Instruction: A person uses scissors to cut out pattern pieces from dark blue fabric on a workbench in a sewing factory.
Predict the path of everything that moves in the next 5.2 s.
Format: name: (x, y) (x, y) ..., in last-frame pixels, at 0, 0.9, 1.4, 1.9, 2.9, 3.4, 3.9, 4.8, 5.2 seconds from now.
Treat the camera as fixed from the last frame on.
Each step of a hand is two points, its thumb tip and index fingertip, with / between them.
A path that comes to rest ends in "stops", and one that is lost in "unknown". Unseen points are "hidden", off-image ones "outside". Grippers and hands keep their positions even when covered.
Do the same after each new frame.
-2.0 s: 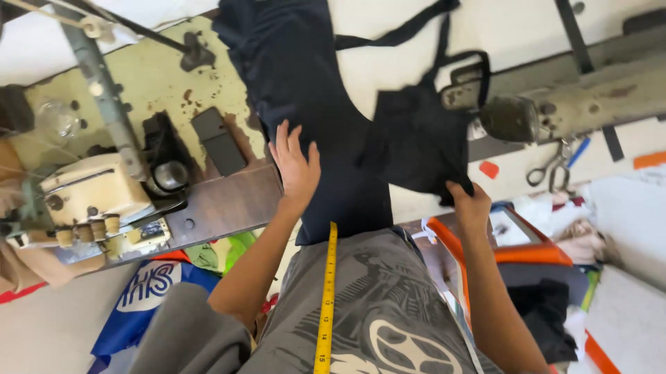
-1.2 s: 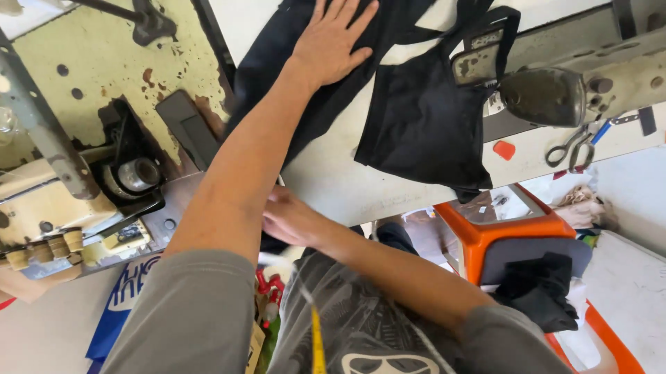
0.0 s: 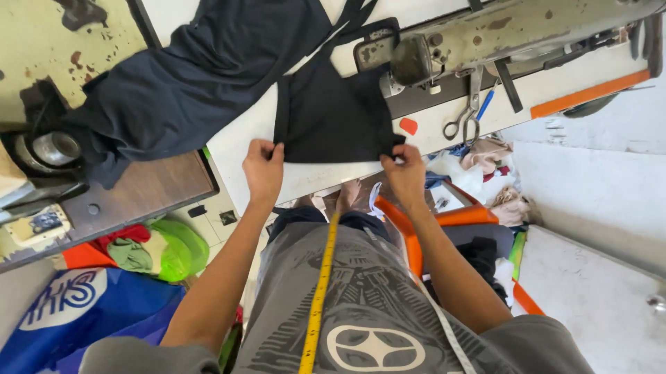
dark fabric sleeve piece: (335, 116) (351, 125) (333, 152) (330, 156) (344, 164) (330, 207) (285, 229) (339, 210) (313, 131)
dark fabric trim strips: (366, 26) (364, 44) (348, 57) (349, 81) (363, 87) (323, 107) (332, 179) (360, 140) (382, 103)
left hand: (278, 146)/(272, 150) (308, 136)/(291, 119) (307, 168)/(281, 155) (314, 142)/(310, 137) (341, 137)/(338, 134) (310, 180)/(313, 175) (243, 208)/(240, 207) (307, 197)/(306, 187) (287, 94)/(283, 91)
right hand: (385, 157)/(396, 152) (399, 158)/(393, 151) (352, 126)/(346, 106) (344, 142)/(345, 133) (360, 147)/(359, 141) (332, 181)/(330, 170) (316, 181)/(315, 174) (387, 183)/(376, 175) (326, 126)/(322, 104)

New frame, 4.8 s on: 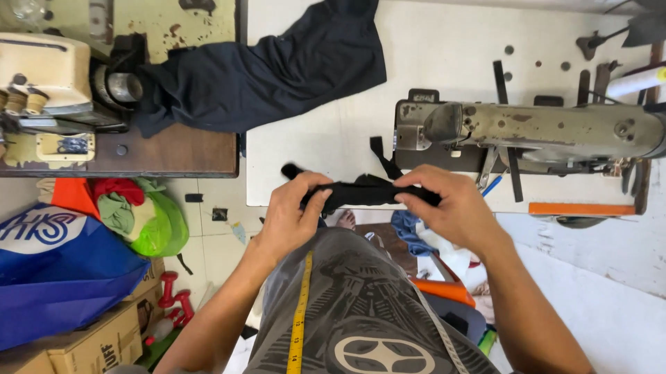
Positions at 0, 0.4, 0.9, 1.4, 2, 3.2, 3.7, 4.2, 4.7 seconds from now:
dark fabric sleeve piece: (359, 194) (346, 156) (351, 143) (352, 142) (347, 145) (351, 151) (355, 149) (344, 153) (339, 152)
dark fabric trim strips: (385, 161) (406, 149) (404, 138) (404, 138) (404, 138) (400, 138) (404, 139) (395, 146) (392, 142)
left hand: (328, 186)/(331, 178) (331, 114)/(328, 111) (323, 139)/(309, 130) (316, 165)/(303, 160) (297, 159)/(294, 155) (312, 161)/(302, 160) (316, 161)/(309, 154) (311, 163)/(297, 162) (310, 111)/(308, 110)
right hand: (400, 195)/(394, 183) (357, 147)/(360, 128) (339, 169)/(349, 136) (400, 199)/(413, 179) (390, 204)/(387, 194) (387, 196)/(391, 190) (399, 194)/(400, 183) (321, 164)/(322, 145) (309, 161)/(313, 139)

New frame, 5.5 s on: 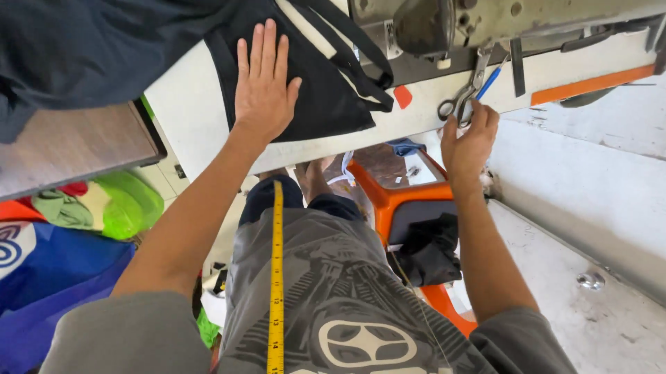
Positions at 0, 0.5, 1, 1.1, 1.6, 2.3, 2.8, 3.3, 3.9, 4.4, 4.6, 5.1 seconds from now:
dark fabric sleeve piece: (286, 83) (286, 83) (278, 90) (281, 89) (272, 93) (259, 113) stops
metal tailor's scissors: (468, 93) (467, 88) (452, 119) (444, 130) (353, 179) (363, 194) (365, 194) (356, 171) (356, 175) (355, 172) (350, 161) (347, 146)
left hand: (302, 80)/(285, 38) (338, 116)/(319, 81) (253, 141)/(221, 136) (258, 143)/(223, 140) (244, 141)/(217, 137) (292, 103)/(264, 67) (304, 105)/(283, 67) (306, 105)/(282, 68) (308, 108)/(284, 70) (313, 120)/(292, 83) stops
right hand: (452, 117)/(472, 102) (450, 112)/(467, 92) (442, 144)/(441, 134) (430, 153)/(434, 147) (353, 210)/(355, 194) (368, 229)/(366, 214) (363, 228)/(364, 216) (349, 203)/(350, 191) (348, 203)/(360, 205) (344, 199)/(358, 198) (338, 191)/(351, 190) (335, 180)/(352, 173)

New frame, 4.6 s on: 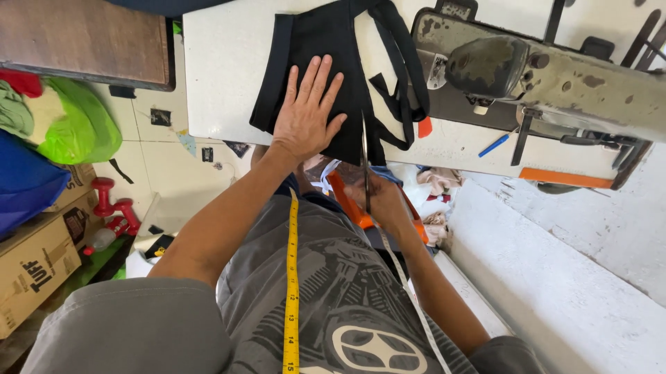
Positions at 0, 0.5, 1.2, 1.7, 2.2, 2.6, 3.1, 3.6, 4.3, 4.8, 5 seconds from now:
dark navy shirt body: (177, 5) (177, 5) (177, 5) (177, 5) (177, 5) (177, 5) (177, 5) (177, 5) (177, 5) (177, 5) outside
dark fabric sleeve piece: (317, 85) (317, 85) (317, 85) (317, 85) (317, 85) (317, 85) (317, 85) (317, 85) (297, 69) (375, 76) (390, 64)
dark fabric trim strips: (401, 83) (401, 83) (401, 83) (401, 83) (401, 83) (401, 83) (401, 83) (401, 83) (355, 196) hidden hidden
metal tailor's scissors: (366, 166) (368, 151) (362, 120) (354, 91) (350, 70) (349, 76) (350, 85) (449, 180) (481, 140) stops
left hand: (348, 115)/(343, 72) (346, 117)/(342, 75) (344, 115)/(338, 72) (342, 114)/(335, 70) (341, 112)/(335, 69) (327, 54)/(325, 13) (329, 81)/(329, 43) (351, 62)/(378, 24) (301, 160)/(302, 139) (219, 49)/(220, 22) outside
right hand: (345, 190)/(355, 194) (344, 179)/(360, 179) (338, 146)/(355, 148) (331, 117)/(350, 124) (327, 96)/(344, 108) (327, 104)/(343, 113) (321, 109)/(336, 123) (424, 204)/(429, 196) (423, 150)/(439, 132) (339, 114)/(349, 88) (343, 55)/(362, 22)

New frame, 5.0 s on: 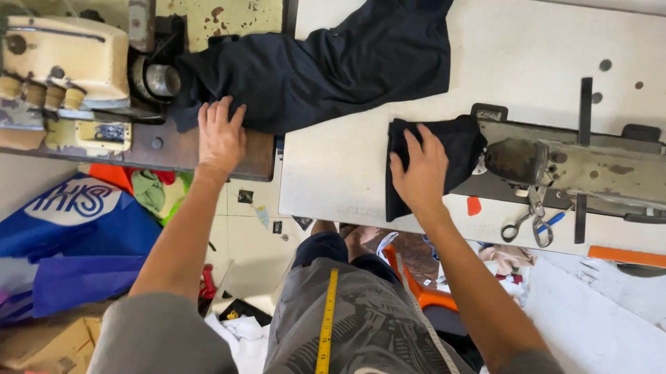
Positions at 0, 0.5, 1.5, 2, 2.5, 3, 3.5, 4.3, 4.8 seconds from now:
dark navy shirt body: (317, 73) (307, 126) (333, 104) (328, 102) (342, 109) (344, 101) stops
dark fabric sleeve piece: (432, 161) (423, 156) (449, 85) (441, 91) (441, 91) (444, 78) (428, 83) stops
left hand: (243, 131)/(244, 111) (281, 241)/(291, 234) (347, 78)/(340, 47) (349, 66)/(345, 35) (352, 63)/(346, 32) (370, 81)/(380, 60) (398, 48)/(404, 23) (395, 47)/(401, 43) (397, 52)/(398, 42)
right hand: (394, 156)/(408, 134) (362, 94)/(369, 77) (424, 68)/(455, 49) (362, 156)/(369, 158) (377, 162)/(383, 161) (416, 124)/(436, 101) (406, 124)/(409, 104) (378, 110)/(401, 102) (378, 109)/(396, 102)

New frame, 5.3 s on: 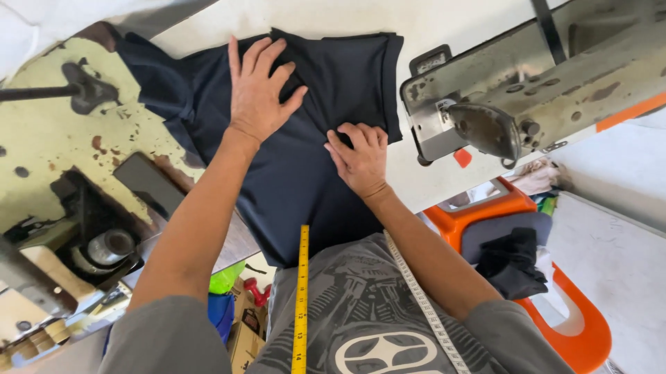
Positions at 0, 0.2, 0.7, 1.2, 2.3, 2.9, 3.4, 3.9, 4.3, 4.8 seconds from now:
dark fabric sleeve piece: (346, 83) (344, 83) (345, 96) (346, 104) (349, 104) (343, 81) (349, 85) (347, 74) stops
left hand: (306, 84)/(294, 66) (306, 86)/(296, 70) (330, 146)/(337, 145) (332, 145)/(336, 146) (324, 143)/(339, 140) (276, 76)/(279, 64) (264, 44)/(259, 27) (257, 35)/(255, 35) (266, 31)/(269, 21) (273, 32)/(271, 37)
right hand: (327, 143)/(329, 135) (328, 143)/(329, 136) (370, 159)/(369, 144) (364, 172)/(366, 162) (373, 167)/(373, 159) (330, 124)/(325, 109) (312, 107)/(320, 68) (302, 81)/(300, 54) (294, 78)/(293, 49) (300, 87)/(299, 60)

